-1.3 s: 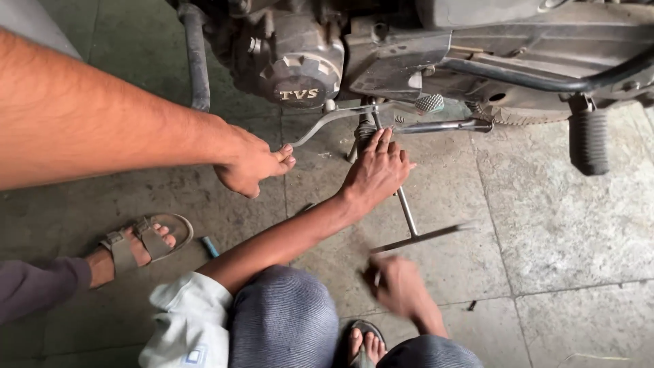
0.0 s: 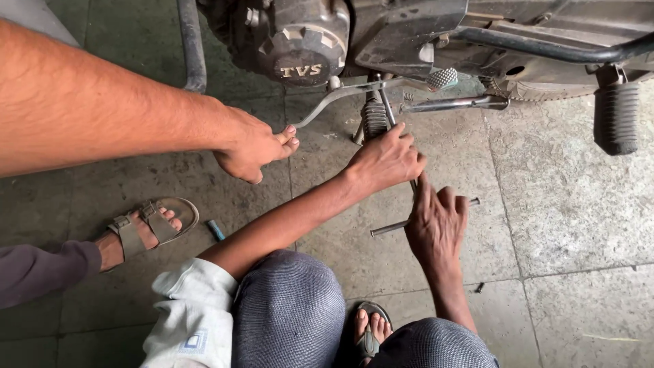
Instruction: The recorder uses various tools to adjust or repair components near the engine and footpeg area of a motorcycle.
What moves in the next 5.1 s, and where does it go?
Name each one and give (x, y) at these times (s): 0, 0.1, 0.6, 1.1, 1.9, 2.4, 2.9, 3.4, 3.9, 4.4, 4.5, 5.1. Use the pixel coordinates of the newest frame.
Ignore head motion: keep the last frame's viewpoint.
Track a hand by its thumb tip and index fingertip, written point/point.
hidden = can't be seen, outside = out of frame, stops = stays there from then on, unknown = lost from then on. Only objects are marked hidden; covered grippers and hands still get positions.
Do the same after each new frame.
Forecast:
metal T-handle socket wrench: (411, 176) (413, 185) (419, 177) (418, 176) (413, 179) (417, 189) (419, 188) (421, 188) (420, 192) (418, 192) (422, 193) (423, 195)
left hand: (402, 153)/(394, 159) (402, 154)/(392, 163) (403, 144)/(398, 157) (411, 150)/(406, 153) (404, 151)/(397, 154) (404, 157)/(394, 169) (414, 160)/(404, 164) (414, 156)/(401, 168) (406, 158)/(398, 162) (401, 167)/(397, 167) (401, 169)/(399, 171) (410, 174)/(406, 175)
right hand: (428, 204)/(423, 184) (442, 215)/(440, 197) (398, 241)/(390, 218) (452, 230)/(463, 205) (504, 228)/(500, 235) (432, 53)/(454, 37) (423, 59)/(442, 50) (424, 33)/(454, 30) (471, 225)/(441, 236) (431, 204)/(420, 194) stops

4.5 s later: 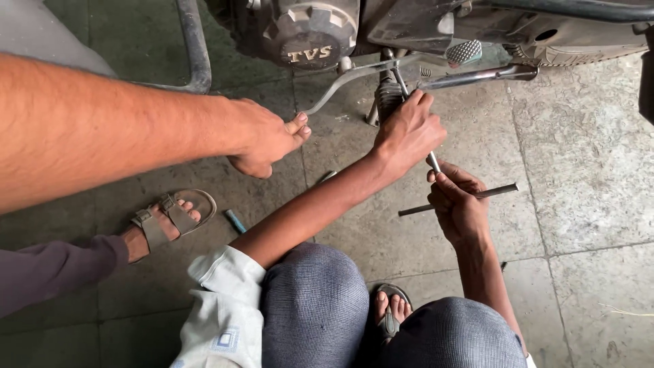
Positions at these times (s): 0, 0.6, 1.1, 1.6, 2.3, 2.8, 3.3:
metal T-handle socket wrench: (432, 159) (434, 162) (432, 162) (426, 154) (439, 158) (424, 157) (439, 205)
left hand: (409, 132)/(407, 134) (420, 137)/(415, 139) (421, 135)/(418, 137) (420, 139)/(412, 149) (424, 129)/(415, 134) (404, 142)/(401, 140) (461, 124)/(455, 132)
right hand: (441, 175)/(432, 160) (444, 178)/(434, 164) (445, 176)/(432, 163) (431, 186)/(434, 164) (448, 181)/(441, 172) (432, 172)/(415, 161) (466, 235)/(459, 224)

